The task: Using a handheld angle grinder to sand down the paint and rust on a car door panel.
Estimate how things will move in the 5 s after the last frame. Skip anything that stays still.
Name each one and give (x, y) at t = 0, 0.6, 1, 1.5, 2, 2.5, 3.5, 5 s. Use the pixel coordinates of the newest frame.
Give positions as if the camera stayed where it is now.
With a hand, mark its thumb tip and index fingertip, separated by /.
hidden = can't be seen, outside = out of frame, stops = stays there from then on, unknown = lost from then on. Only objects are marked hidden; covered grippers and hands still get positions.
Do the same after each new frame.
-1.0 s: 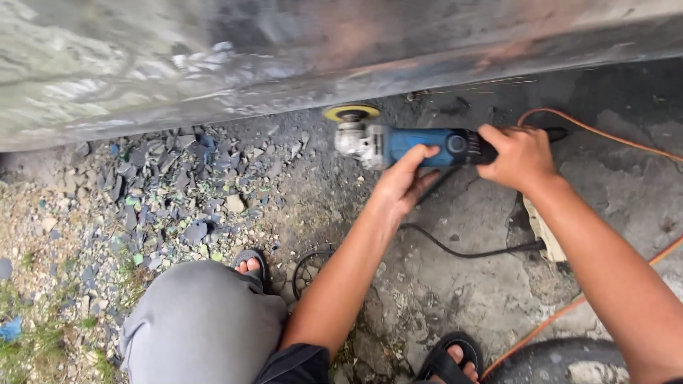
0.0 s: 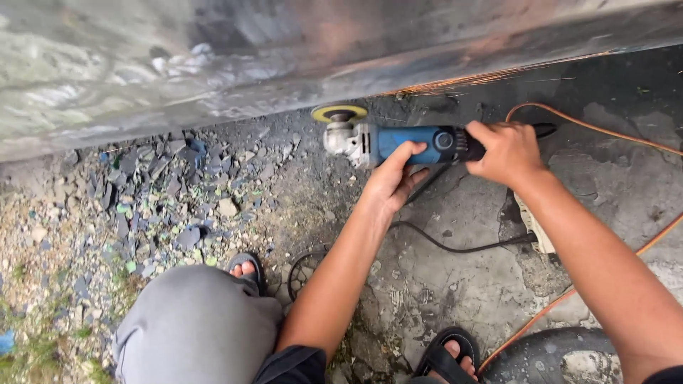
blue angle grinder with yellow disc: (400, 144) (405, 142) (395, 142) (370, 142) (361, 143) (350, 142) (393, 142) (364, 194)
left hand: (432, 141)/(403, 145) (427, 140)/(424, 136) (425, 137)/(401, 145) (392, 138)/(387, 139) (380, 137)/(379, 140) (370, 138)/(369, 142) (412, 139)/(411, 141) (392, 198)/(382, 204)
right hand: (470, 159)/(474, 136) (475, 164)/(481, 134) (465, 155)/(469, 132) (451, 148)/(441, 127) (439, 158)/(432, 134) (425, 156)/(420, 129) (462, 154)/(470, 137) (376, 257)/(409, 211)

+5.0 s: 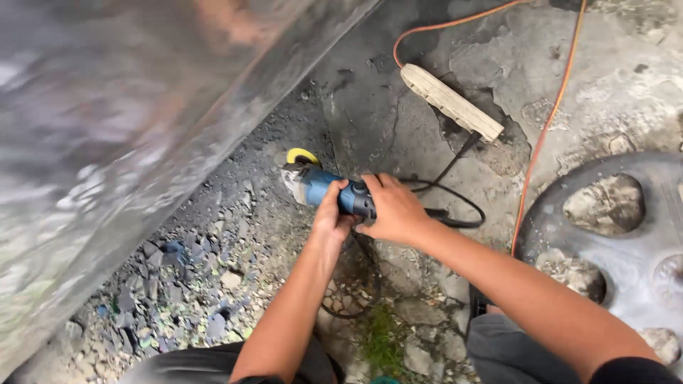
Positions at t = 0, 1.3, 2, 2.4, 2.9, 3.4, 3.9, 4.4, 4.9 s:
blue angle grinder with yellow disc: (323, 189) (377, 253) (370, 239) (357, 239) (344, 234) (305, 218) (290, 178) (278, 162) (260, 175)
sanded gray car door: (149, 107) (113, 116) (100, 126) (117, 123) (125, 105) (100, 125) stops
left hand: (349, 179)/(348, 189) outside outside outside outside (284, 319)/(253, 265) (279, 241)/(262, 210) (245, 226)/(228, 196) (229, 242)/(210, 208)
right hand: (360, 231)/(363, 180) (347, 298)/(362, 254) (342, 288)/(359, 242) (335, 286)/(348, 244) (325, 280)/(337, 239) (277, 252)/(282, 230) (275, 165)/(292, 181) (248, 154)/(269, 168) (228, 175)/(250, 184)

